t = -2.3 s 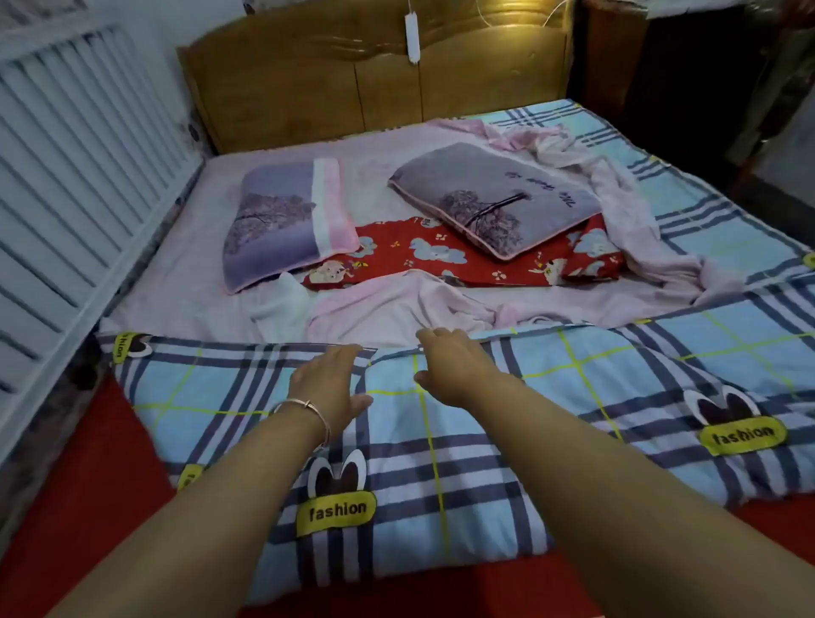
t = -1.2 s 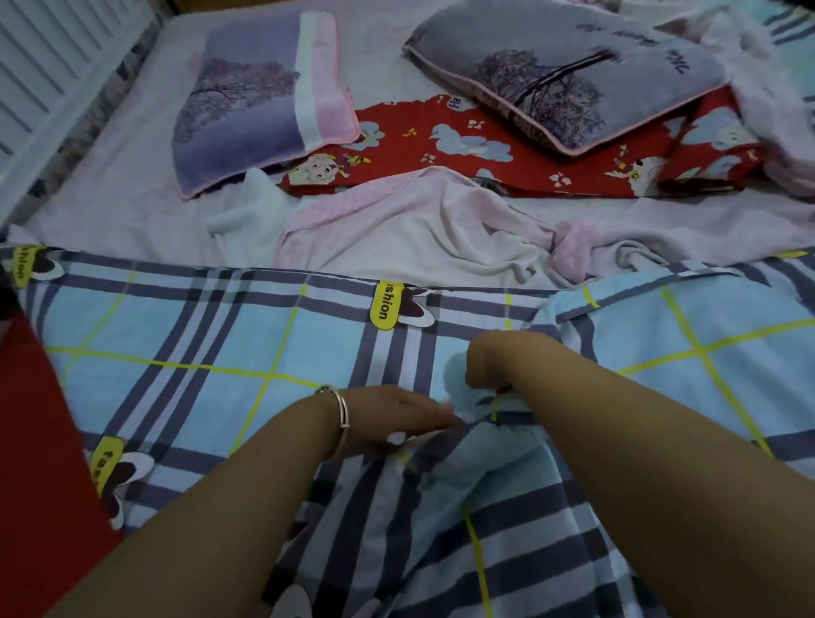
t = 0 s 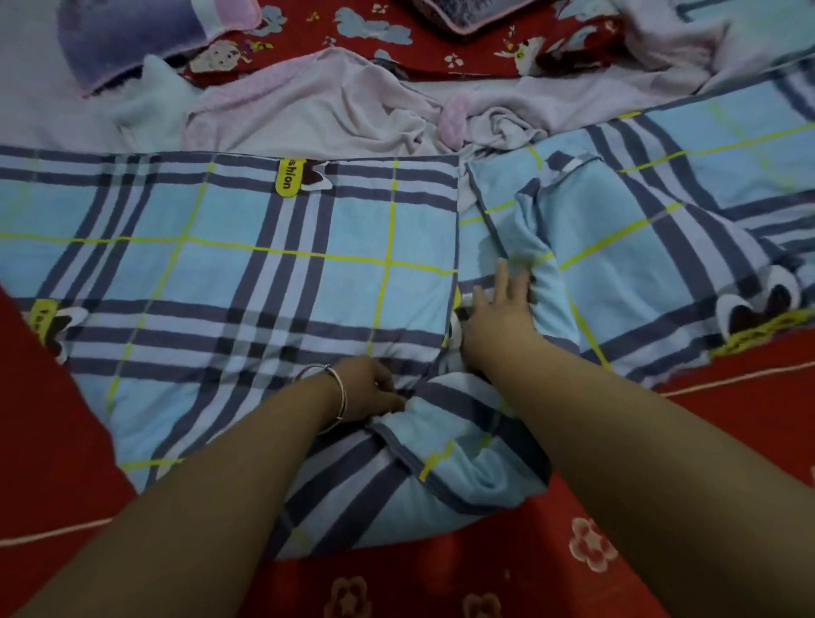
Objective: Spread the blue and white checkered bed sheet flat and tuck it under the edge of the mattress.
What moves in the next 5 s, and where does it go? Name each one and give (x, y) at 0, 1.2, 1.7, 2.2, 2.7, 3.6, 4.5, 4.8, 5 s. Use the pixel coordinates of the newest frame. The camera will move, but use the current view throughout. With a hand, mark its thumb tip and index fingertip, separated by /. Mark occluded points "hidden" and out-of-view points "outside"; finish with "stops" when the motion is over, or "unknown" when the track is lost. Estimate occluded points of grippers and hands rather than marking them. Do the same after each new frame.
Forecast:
blue and white checkered bed sheet: (407, 319) (481, 395) (398, 359) (352, 364) (347, 370) (274, 499) (93, 495) (92, 498) (68, 499)
left hand: (404, 397)/(390, 397) (460, 558)/(457, 520) (393, 472)/(416, 395) (331, 486)/(321, 456) (182, 489)/(196, 400) outside outside outside outside
right hand: (469, 332)/(476, 300) outside/(539, 594) (409, 358)/(419, 349) (351, 351)/(363, 347) (245, 451)/(240, 456) (107, 459)/(160, 426) unknown

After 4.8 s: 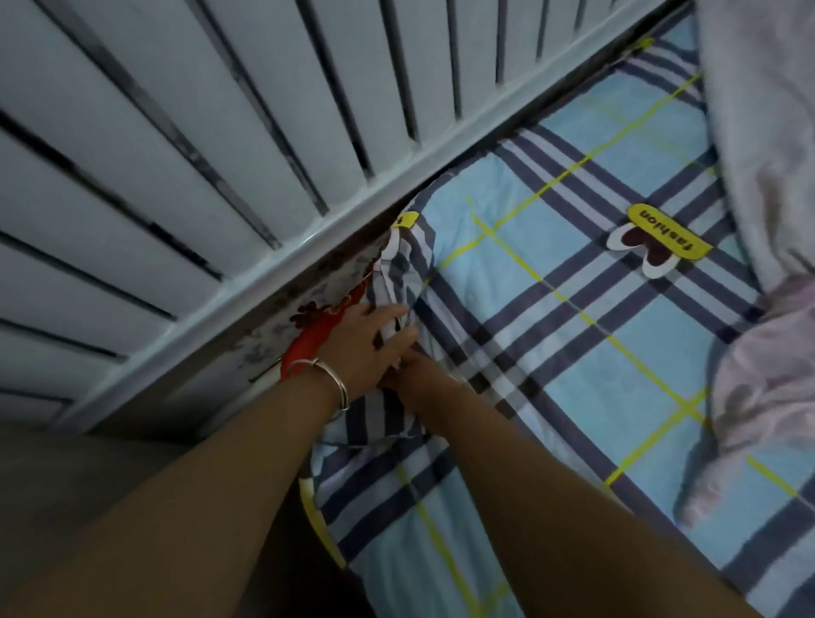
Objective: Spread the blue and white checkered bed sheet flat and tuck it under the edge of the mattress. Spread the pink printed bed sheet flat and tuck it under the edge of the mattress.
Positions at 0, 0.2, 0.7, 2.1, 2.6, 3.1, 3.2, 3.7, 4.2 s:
blue and white checkered bed sheet: (560, 357) (547, 338) (561, 338) (399, 267) stops
pink rose-printed bed sheet: (764, 229) (764, 229) (764, 229) outside outside outside outside outside outside
left hand: (410, 330)/(409, 308) (348, 345)/(357, 296) (365, 352)/(346, 302) outside outside (715, 314)/(687, 262) (699, 326)/(688, 250) (589, 258)/(616, 220) (484, 262)/(553, 191)
right hand: (370, 370)/(372, 353) (330, 385)/(326, 365) (455, 352)/(439, 338) outside outside outside outside (648, 297)/(643, 302) (602, 182)/(593, 186)

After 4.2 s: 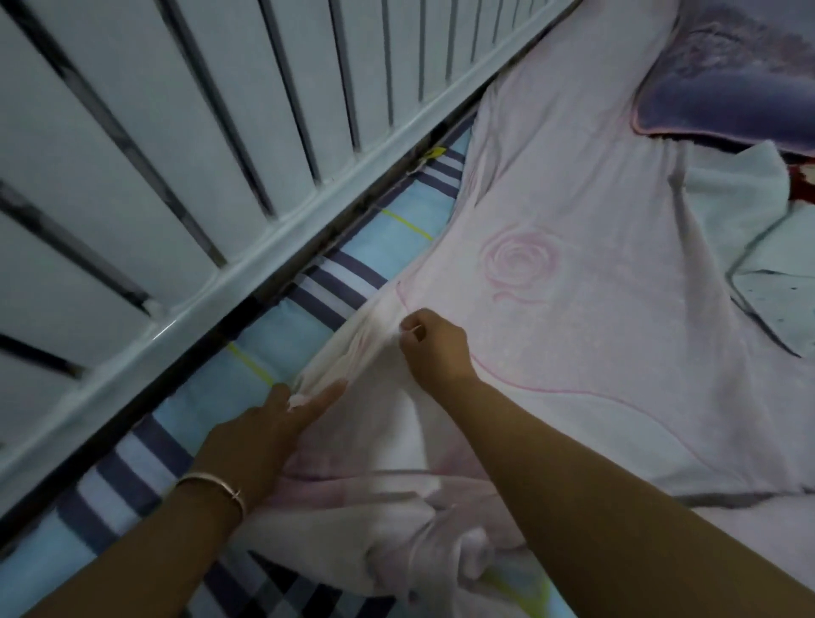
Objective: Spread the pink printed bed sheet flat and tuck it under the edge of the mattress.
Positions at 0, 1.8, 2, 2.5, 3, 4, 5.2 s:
pink rose-printed bed sheet: (573, 319) (418, 291) (418, 307) (479, 350) (505, 448) (182, 539) (248, 547)
left hand: (286, 450)/(343, 370) (197, 378)/(154, 380) (190, 379)/(151, 379) (220, 456)/(144, 502) (218, 588)/(176, 587) outside outside
right hand: (408, 331)/(402, 329) (246, 326)/(256, 303) (242, 337)/(258, 305) (337, 456)/(357, 433) outside outside outside

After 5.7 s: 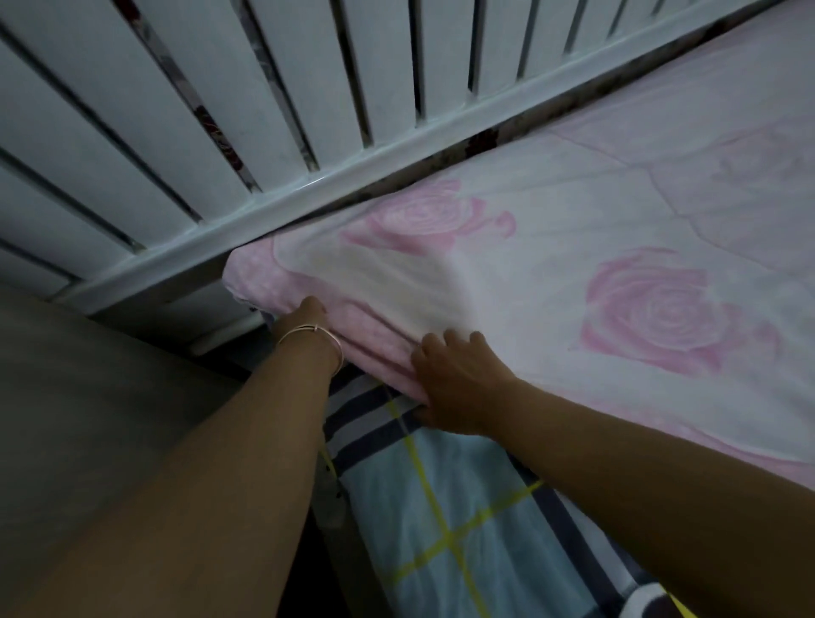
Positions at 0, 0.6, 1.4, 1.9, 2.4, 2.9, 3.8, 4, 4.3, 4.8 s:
pink rose-printed bed sheet: (599, 268) (547, 279) (538, 286) (521, 284) (528, 272) (575, 278) (690, 305) (706, 300) (702, 289) (703, 306)
left hand: (325, 305)/(312, 312) (280, 300)/(277, 297) (228, 288)/(221, 288) (265, 293)/(267, 286) (220, 292)/(219, 272) (321, 289)/(329, 260) (709, 527)/(682, 522) (683, 510)/(664, 489) (749, 559)/(747, 539) (813, 574)/(802, 584)
right hand: (411, 398)/(420, 356) (347, 376)/(359, 378) (362, 270)/(365, 276) (320, 254)/(313, 233) (331, 255)/(327, 234) (402, 295)/(387, 263) outside outside outside outside

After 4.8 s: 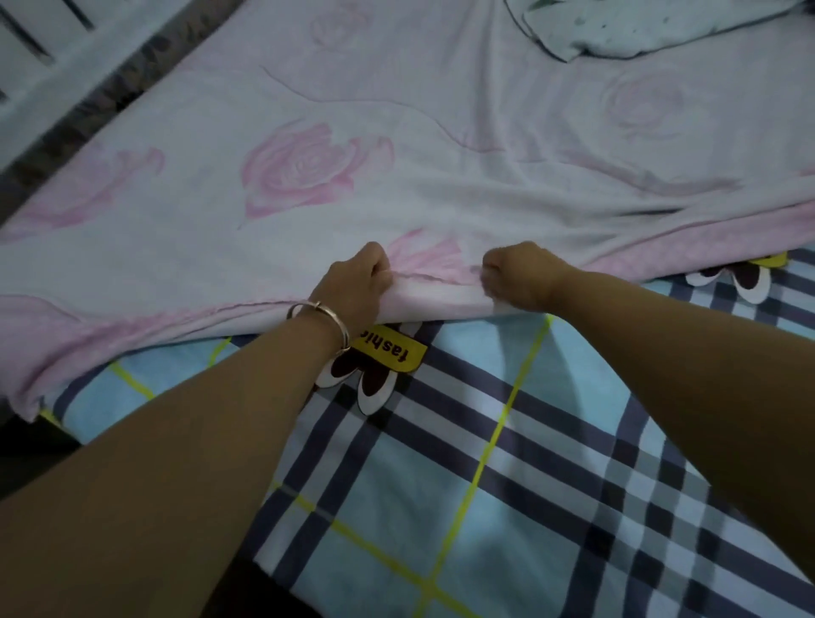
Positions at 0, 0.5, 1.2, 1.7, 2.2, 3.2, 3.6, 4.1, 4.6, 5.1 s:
blue and white checkered bed sheet: (509, 446) (509, 446) (509, 446) (509, 446) outside (755, 466) (701, 453) (742, 453) outside outside
pink rose-printed bed sheet: (420, 166) (430, 180) (436, 229) (448, 230) stops
left hand: (384, 263)/(382, 273) (421, 443)/(406, 454) outside outside outside outside outside outside outside outside
right hand: (476, 268)/(488, 280) (486, 435)/(486, 396) outside outside outside outside outside outside unknown

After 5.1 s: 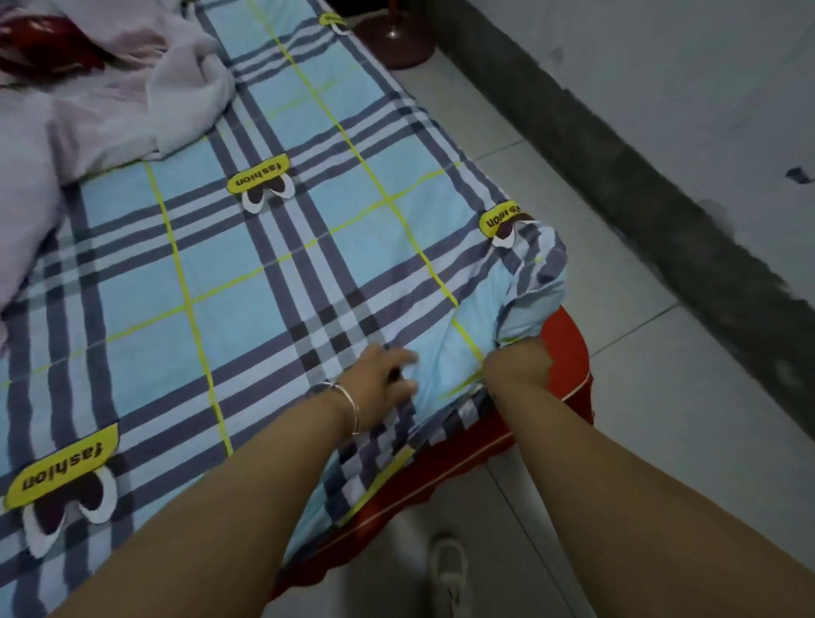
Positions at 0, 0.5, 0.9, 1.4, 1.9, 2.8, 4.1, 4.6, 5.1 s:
blue and white checkered bed sheet: (293, 293) (295, 278) (304, 304) (414, 372) stops
pink rose-printed bed sheet: (76, 127) (76, 127) (76, 127) (76, 127) outside outside hidden outside outside
left hand: (421, 385)/(417, 369) (449, 396)/(484, 379) (406, 371)/(431, 359) (42, 357)/(45, 310) (14, 310)/(36, 318) (135, 370)/(146, 360) unknown
right hand: (499, 353)/(519, 348) (530, 319)/(522, 295) (498, 311)/(496, 303) (169, 305)/(169, 298) (36, 301)/outside (138, 387)/(99, 358) unknown

